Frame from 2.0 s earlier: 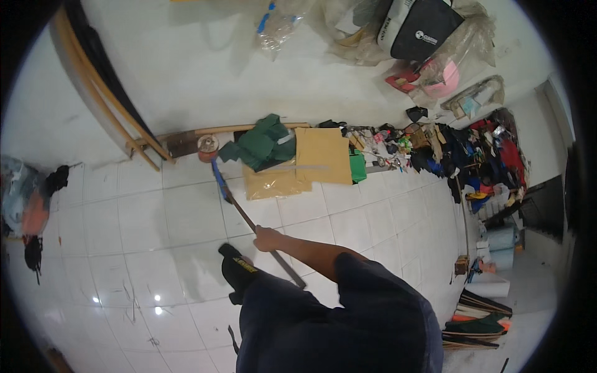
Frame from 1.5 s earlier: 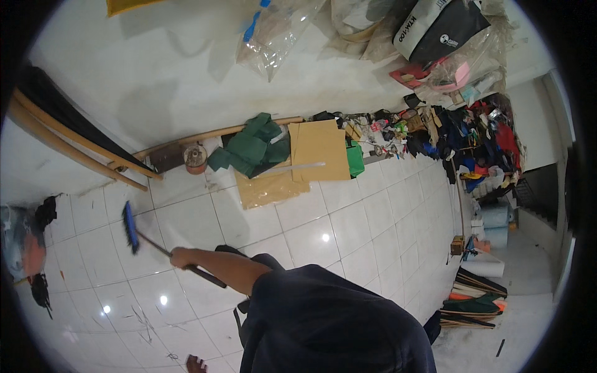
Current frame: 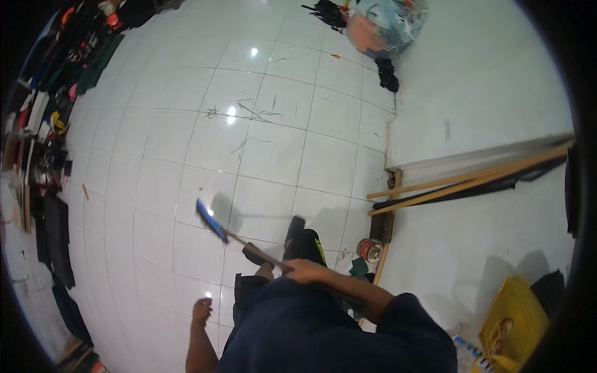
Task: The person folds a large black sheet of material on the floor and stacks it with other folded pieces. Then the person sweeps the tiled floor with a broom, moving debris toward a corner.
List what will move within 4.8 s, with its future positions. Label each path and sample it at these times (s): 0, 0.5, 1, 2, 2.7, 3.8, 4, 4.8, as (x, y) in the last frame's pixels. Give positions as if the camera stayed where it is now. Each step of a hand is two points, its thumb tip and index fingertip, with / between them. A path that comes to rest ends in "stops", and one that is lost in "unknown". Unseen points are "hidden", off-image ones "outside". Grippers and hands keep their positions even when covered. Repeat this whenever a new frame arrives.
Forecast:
broom with blue head and brown handle: (261, 254) (377, 150) (240, 175) (381, 110) (190, 120) (192, 72) (263, 48) (247, 19)
left hand: (209, 300)/(209, 300) (235, 288)/(234, 289) (202, 261)/(205, 265) (214, 186)/(213, 188) (181, 160)/(186, 168) (138, 134)/(138, 141) (158, 138)/(160, 146) (197, 60)/(192, 67)
right hand: (292, 272)/(287, 262) (382, 173)/(384, 165) (262, 182)/(259, 180) (379, 124)/(382, 125) (201, 121)/(201, 124) (199, 74)/(200, 77) (270, 54)/(269, 56) (250, 22)/(250, 23)

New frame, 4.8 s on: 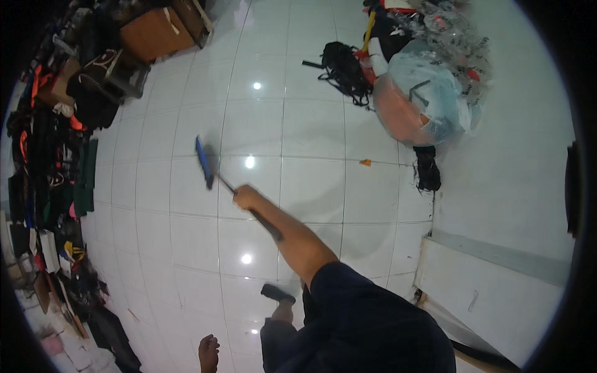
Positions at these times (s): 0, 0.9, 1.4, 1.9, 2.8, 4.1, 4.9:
broom with blue head and brown handle: (233, 191) (263, 282) (389, 235) (449, 217) hidden hidden (419, 264)
left hand: (215, 341)/(213, 337) outside/(258, 372) outside (318, 372)/(316, 369) outside outside outside
right hand: (240, 201)/(239, 195) (263, 309)/(262, 303) (401, 268)/(399, 262) (483, 252)/(483, 244) outside/(293, 371) outside outside

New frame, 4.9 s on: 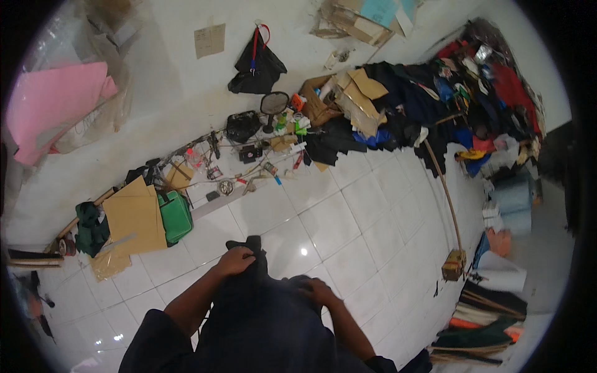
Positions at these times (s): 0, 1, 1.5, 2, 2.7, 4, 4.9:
black smartphone: (250, 153) (250, 153) (247, 155) (249, 151) (260, 156) (266, 155) (269, 155)
left hand: (253, 260)/(251, 256) (291, 196)/(283, 193) (281, 208)/(270, 204) (277, 196)/(268, 193) (253, 161)/(254, 156) (262, 159)/(261, 154) (268, 160)/(265, 155)
right hand: (305, 288)/(308, 286) (268, 164)/(270, 163) (252, 152)/(251, 151) (250, 155)/(251, 153) (267, 152)/(263, 154) (277, 148)/(267, 154) (272, 162)/(266, 149)

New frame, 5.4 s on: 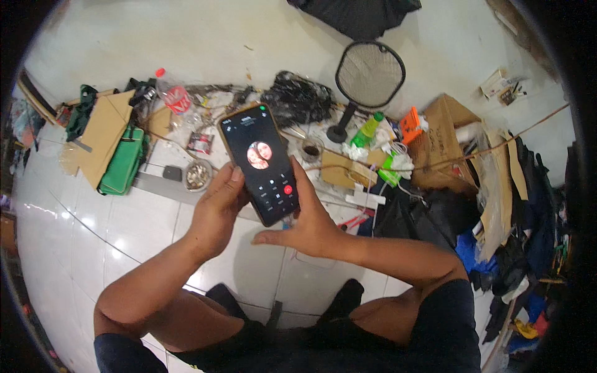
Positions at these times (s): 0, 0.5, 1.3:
black smartphone: (260, 164) (296, 205) (292, 199)
left hand: (236, 166)/(255, 157) (201, 215)/(204, 193) (200, 234)/(198, 207)
right hand: (262, 235)/(294, 159) (304, 235)/(314, 200) (292, 224)/(314, 198)

